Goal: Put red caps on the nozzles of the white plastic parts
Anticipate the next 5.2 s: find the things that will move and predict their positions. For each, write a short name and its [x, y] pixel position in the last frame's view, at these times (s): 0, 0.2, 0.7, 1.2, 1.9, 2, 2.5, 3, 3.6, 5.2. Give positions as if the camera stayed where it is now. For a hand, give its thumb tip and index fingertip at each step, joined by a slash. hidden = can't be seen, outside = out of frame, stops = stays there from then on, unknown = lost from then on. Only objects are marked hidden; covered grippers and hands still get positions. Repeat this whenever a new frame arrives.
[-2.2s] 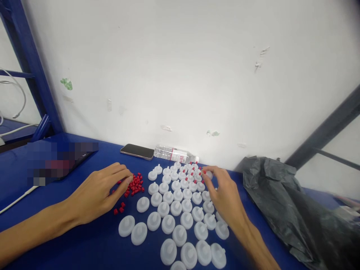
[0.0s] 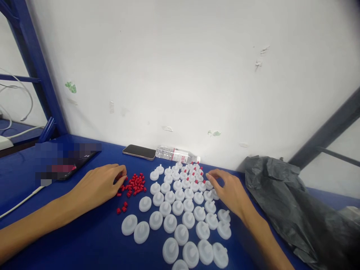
white plastic nozzle part: [201, 187] [202, 186] [204, 177] [176, 199] [188, 183] [199, 176] [202, 182] [202, 185] hidden hidden
left hand: [124, 179]/[121, 181] [125, 181]/[124, 181] [126, 172]/[126, 176] [140, 191]/[143, 180] [121, 162]/[113, 178] [120, 159]/[117, 170] [119, 175]/[124, 171] [118, 178]/[124, 174] [126, 180]/[125, 180] unknown
right hand: [209, 177]/[207, 177] [205, 183]/[201, 181] [208, 175]/[206, 175] [164, 209]/[178, 195] [182, 185]/[180, 180] [194, 177]/[194, 172] [204, 178]/[204, 179] [207, 180]/[206, 181] [198, 182]/[198, 184] [189, 187]/[189, 181]

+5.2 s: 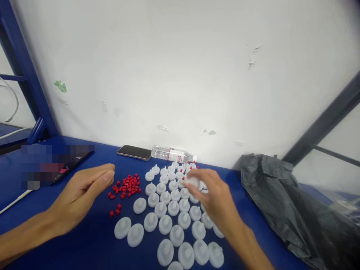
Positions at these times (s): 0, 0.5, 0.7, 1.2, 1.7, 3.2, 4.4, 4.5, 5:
small red cap: hidden [121, 170] [115, 175] hidden hidden hidden hidden hidden hidden
white plastic nozzle part: hidden hidden hidden hidden hidden hidden hidden [195, 176] [151, 188]
right hand: [185, 187]/[185, 181] [195, 179]/[194, 180] [195, 182]/[192, 182] [193, 181]/[189, 180] [185, 188]/[178, 180] [188, 184]/[181, 173] unknown

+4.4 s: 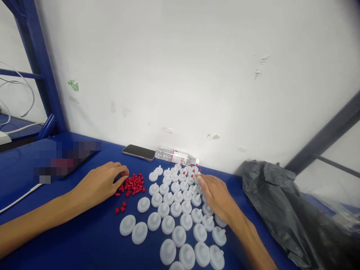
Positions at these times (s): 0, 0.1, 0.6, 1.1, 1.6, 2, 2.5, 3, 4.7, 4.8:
white plastic nozzle part: hidden [198, 178] [156, 188] [144, 201] [203, 164] [206, 171] [203, 178] hidden hidden hidden
small red cap: hidden hidden [147, 181] [137, 176] [128, 171] [123, 168] [122, 171] hidden hidden hidden
white plastic nozzle part: hidden hidden hidden hidden hidden hidden hidden hidden [146, 190] [162, 186]
left hand: [127, 178]/[128, 178] [129, 178]/[128, 178] [134, 185]/[139, 179] unknown

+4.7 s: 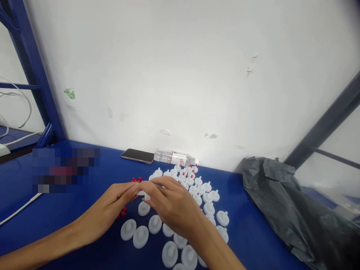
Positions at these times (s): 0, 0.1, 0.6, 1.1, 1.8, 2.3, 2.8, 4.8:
white plastic nozzle part: [145, 194] [160, 189] [205, 174] hidden hidden hidden hidden hidden
white plastic nozzle part: hidden hidden hidden hidden [195, 166] [144, 203] [189, 168] hidden
left hand: [135, 183]/[129, 201] [128, 175]/[120, 193] [127, 173]/[127, 174] [122, 178]/[124, 177] [125, 176]/[126, 178] [139, 206]/[137, 205] unknown
right hand: [157, 191]/[141, 184] [176, 177]/[166, 168] [204, 169]/[204, 170] [199, 170]/[194, 168] [193, 168]/[191, 162] [146, 204]/[136, 201] [188, 171]/[183, 165] [154, 200]/[140, 184]

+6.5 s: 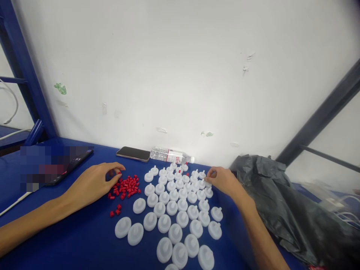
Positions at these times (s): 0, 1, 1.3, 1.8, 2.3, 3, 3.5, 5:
white plastic nozzle part: hidden [189, 169] [168, 180] hidden hidden [188, 173] hidden hidden
small red cap: hidden hidden [163, 177] hidden hidden [122, 169] hidden hidden
left hand: [120, 175]/[123, 172] [123, 172]/[126, 175] [130, 183]/[132, 176] unknown
right hand: [206, 179]/[209, 179] [188, 171]/[183, 168] [170, 182]/[159, 169] [142, 199]/[125, 192] [174, 174]/[161, 168] [188, 170]/[187, 171] [186, 171]/[183, 168] [139, 206]/[127, 196]

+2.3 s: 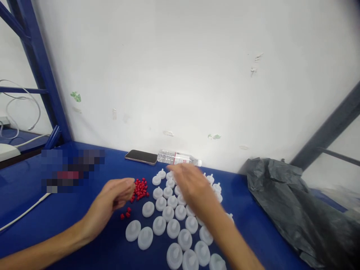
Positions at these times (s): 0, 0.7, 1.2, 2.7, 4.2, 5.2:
left hand: [128, 175]/[116, 192] [135, 174]/[140, 169] [133, 174]/[135, 171] [142, 201]/[142, 206] [129, 179]/[131, 181] [127, 177]/[117, 195]
right hand: [182, 178]/[170, 171] [196, 173]/[195, 174] [194, 174]/[191, 171] [149, 209]/[138, 198] [188, 177]/[182, 174] [185, 176]/[177, 169]

